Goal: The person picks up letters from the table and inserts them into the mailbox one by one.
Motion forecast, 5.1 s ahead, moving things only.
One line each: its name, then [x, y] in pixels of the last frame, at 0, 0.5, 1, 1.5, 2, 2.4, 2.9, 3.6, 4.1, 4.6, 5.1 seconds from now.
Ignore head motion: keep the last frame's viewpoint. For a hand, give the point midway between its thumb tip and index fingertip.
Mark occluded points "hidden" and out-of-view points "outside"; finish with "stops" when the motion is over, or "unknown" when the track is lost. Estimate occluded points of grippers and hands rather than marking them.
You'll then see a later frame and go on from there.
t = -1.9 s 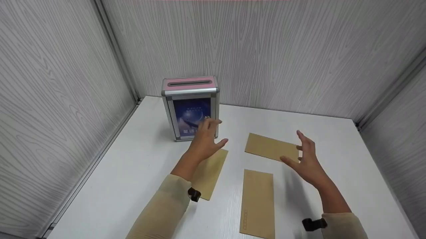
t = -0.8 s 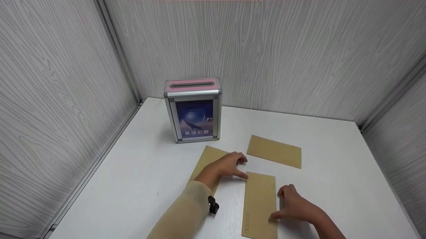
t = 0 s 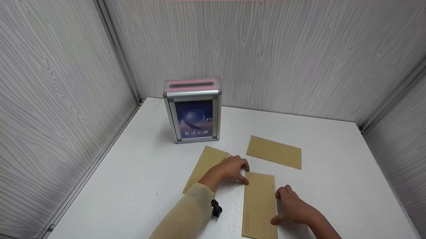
brown paper envelope: [260, 205] [260, 204] [262, 199] [262, 191] [261, 181] [259, 178] [260, 180] [257, 172] [252, 165] [244, 156] [234, 145]
left hand: [245, 174] [245, 171] [245, 165] [248, 157] [249, 148] [248, 145] [247, 146] [242, 143] [234, 141] [227, 140] [217, 132]
right hand: [270, 206] [270, 206] [272, 203] [272, 195] [270, 186] [266, 182] [270, 166] [270, 148] [266, 142] [259, 138] [252, 130]

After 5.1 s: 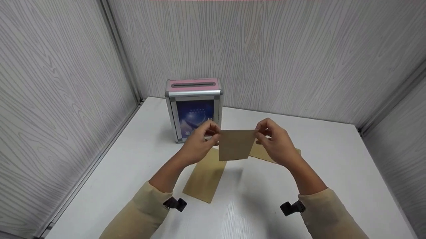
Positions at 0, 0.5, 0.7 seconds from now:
brown paper envelope: [236, 145] [229, 133] [225, 125]
left hand: [218, 131] [211, 124] [208, 118]
right hand: [253, 131] [248, 121] [245, 114]

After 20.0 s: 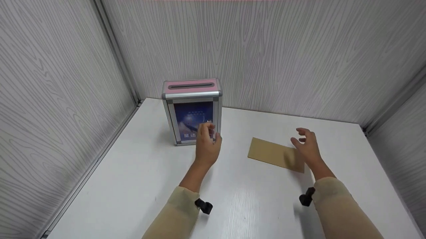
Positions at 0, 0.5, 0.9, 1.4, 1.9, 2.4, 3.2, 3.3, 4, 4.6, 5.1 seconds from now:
left hand: [214, 126] [240, 145] [245, 152] [246, 153] [246, 153] [246, 153] [246, 153] [246, 153] [246, 153] [245, 152] [243, 151]
right hand: [292, 130] [300, 147] [300, 151] [303, 152] [301, 152] [300, 152] [297, 153] [298, 152] [301, 150] [301, 151] [298, 153]

